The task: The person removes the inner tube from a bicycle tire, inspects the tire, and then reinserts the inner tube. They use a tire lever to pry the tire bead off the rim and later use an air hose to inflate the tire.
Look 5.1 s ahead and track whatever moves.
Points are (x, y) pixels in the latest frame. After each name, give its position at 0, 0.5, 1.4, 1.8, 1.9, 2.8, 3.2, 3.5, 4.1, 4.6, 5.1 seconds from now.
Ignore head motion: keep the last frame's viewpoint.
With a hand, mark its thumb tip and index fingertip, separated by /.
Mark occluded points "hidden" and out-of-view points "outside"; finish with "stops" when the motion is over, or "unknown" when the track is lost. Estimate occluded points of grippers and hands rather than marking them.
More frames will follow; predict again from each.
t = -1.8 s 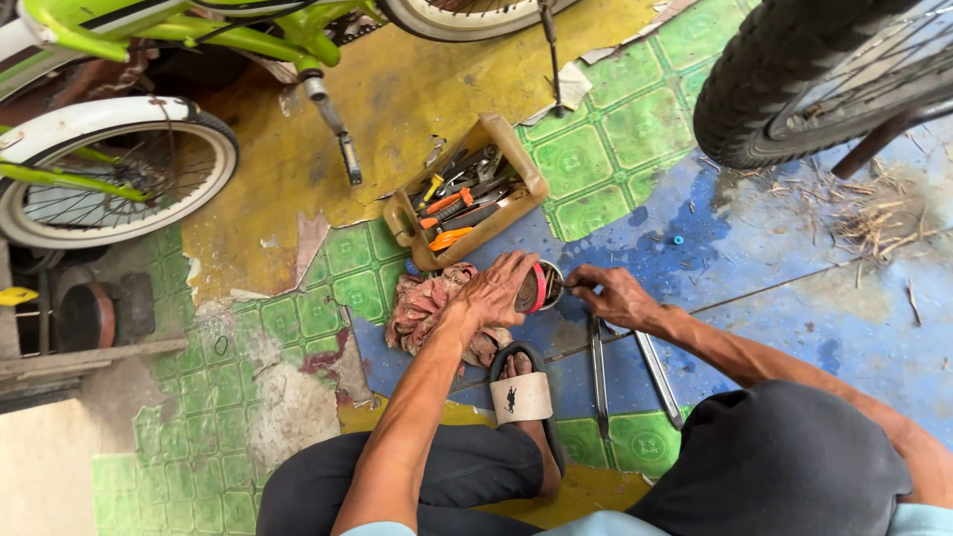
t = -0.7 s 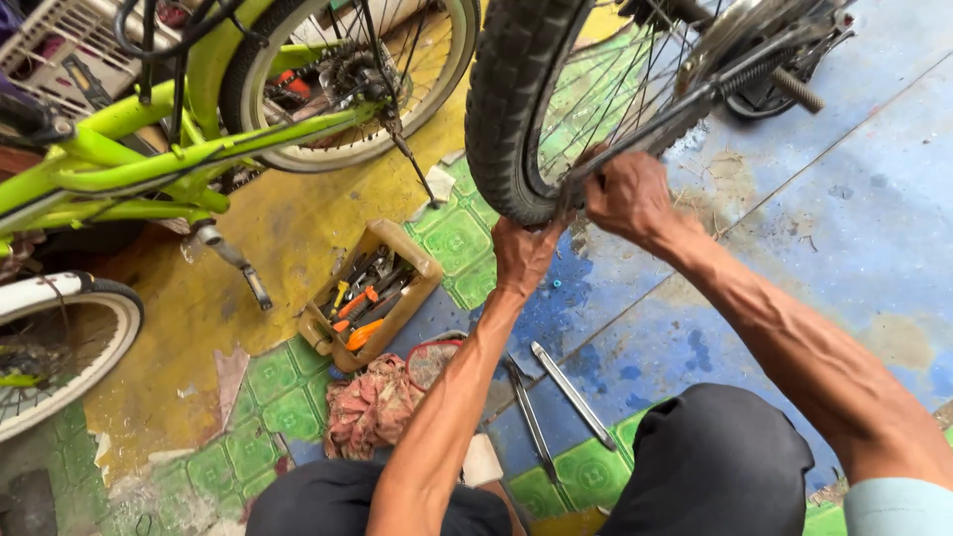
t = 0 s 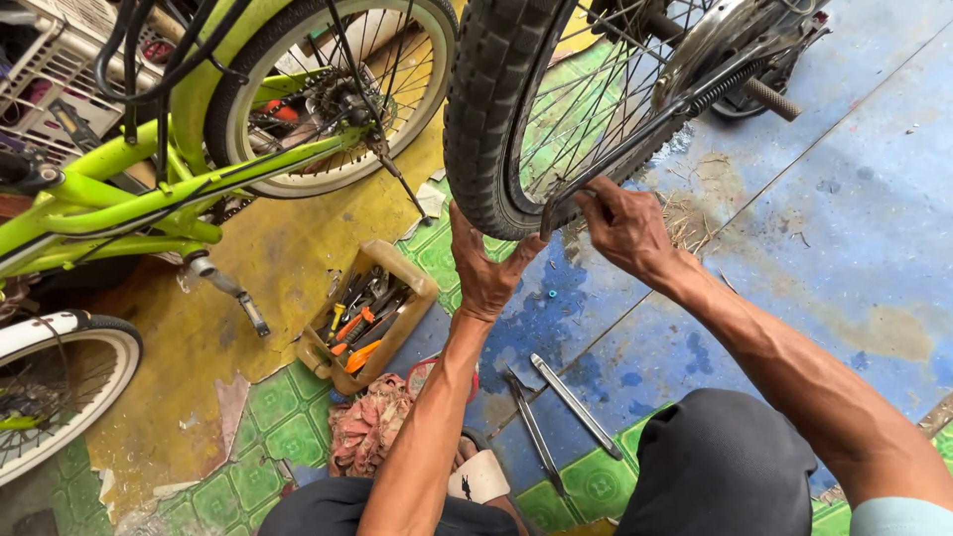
small teal valve cap: (551, 293) (551, 293) (613, 315) (646, 326) (645, 325) hidden hidden hidden hidden hidden hidden
left hand: (542, 232)/(469, 189) (540, 209)/(487, 174) (415, 205)/(443, 189) (403, 162)/(437, 145) (391, 148)/(425, 133) unknown
right hand: (583, 198)/(583, 193) (587, 193)/(577, 188) (563, 281)/(569, 278) (636, 329)/(639, 306) (658, 318)/(659, 293) outside unknown

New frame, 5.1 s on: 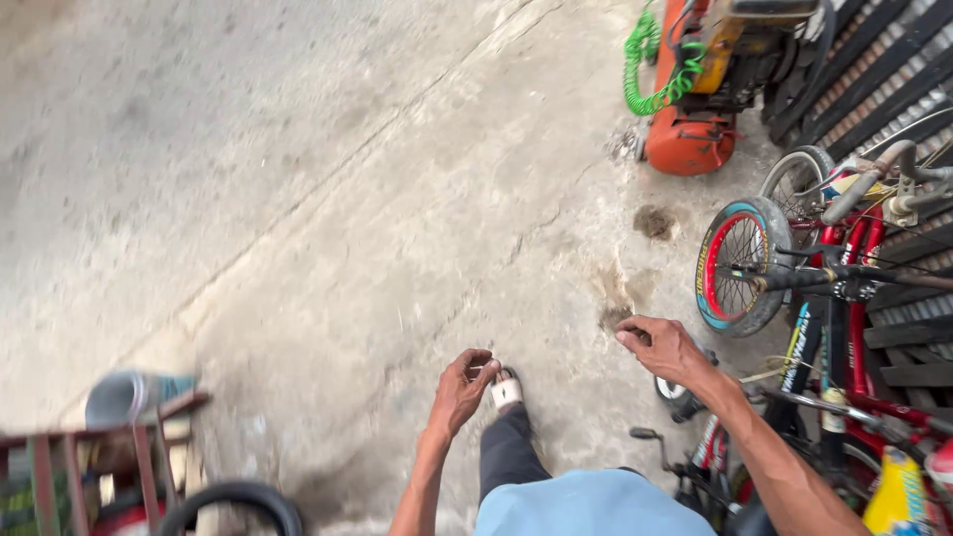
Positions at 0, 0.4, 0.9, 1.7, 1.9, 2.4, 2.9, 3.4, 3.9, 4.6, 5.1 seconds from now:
green coiled air hose: (649, 82) (649, 82) (649, 82) (649, 82) (636, 83) (630, 81) (587, 82) (603, 76) (587, 59) (589, 75) (573, 68)
left hand: (495, 362)/(489, 355) (491, 207)/(486, 207) (518, 79)/(509, 85) outside outside outside outside outside outside outside outside
right hand: (619, 336)/(618, 328) (582, 230)/(586, 230) (579, 80)/(583, 84) (675, 39)/(687, 33) (680, 54)/(686, 45) (636, 34)/(642, 39) (604, 10)/(619, 24) outside outside outside outside

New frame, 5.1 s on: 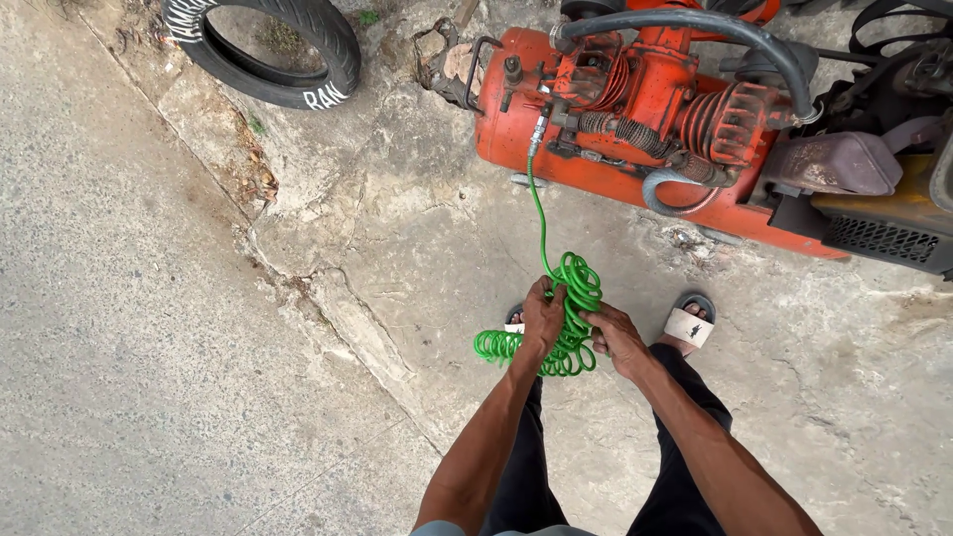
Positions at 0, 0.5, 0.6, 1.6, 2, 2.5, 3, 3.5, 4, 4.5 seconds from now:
green coiled air hose: (560, 320) (590, 285) (589, 282) (557, 314) (558, 335) (559, 319) (546, 338) (523, 370) (558, 327) (555, 376)
left hand: (567, 279)/(562, 286) (548, 279)/(549, 270) (549, 275)/(548, 271) (549, 284)/(552, 271) (559, 285)/(557, 285) (522, 277)/(518, 290) (509, 289)/(513, 306) (518, 295)/(519, 314) (505, 278)/(511, 297) (508, 318)/(523, 322)
right hand: (580, 307)/(573, 304) (622, 271)/(621, 284) (626, 262)/(625, 277) (578, 265)/(578, 292) (567, 281)/(569, 302) (576, 311)/(579, 302) (580, 342)/(578, 335) (568, 363)/(561, 366) (622, 327)/(618, 322) (621, 367)/(614, 366)

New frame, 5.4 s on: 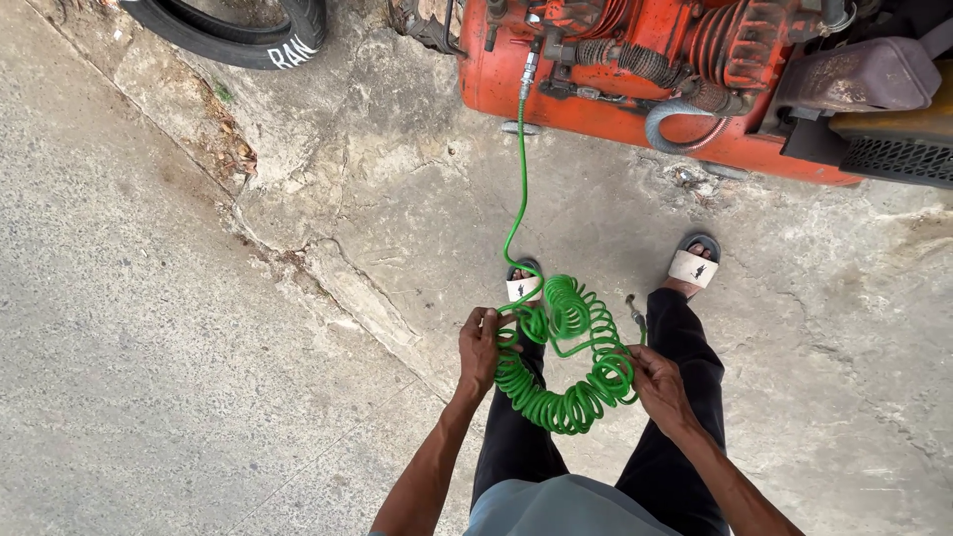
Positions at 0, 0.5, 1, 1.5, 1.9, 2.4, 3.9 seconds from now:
green coiled air hose: (563, 360) (575, 360) (596, 379) (584, 393) (588, 394) (595, 401) (623, 359)
left hand: (488, 311)/(499, 319) (484, 313)/(495, 321) (514, 324)/(523, 334) (528, 316)/(538, 302) (554, 342)/(548, 317) (534, 324)/(529, 296) (537, 458)/(534, 420)
right hand: (625, 359)/(614, 353) (661, 377)/(650, 370) (694, 430)/(678, 398) (680, 465)/(655, 439) (674, 471)/(651, 449) (691, 470)/(667, 446) (726, 362)/(726, 339)

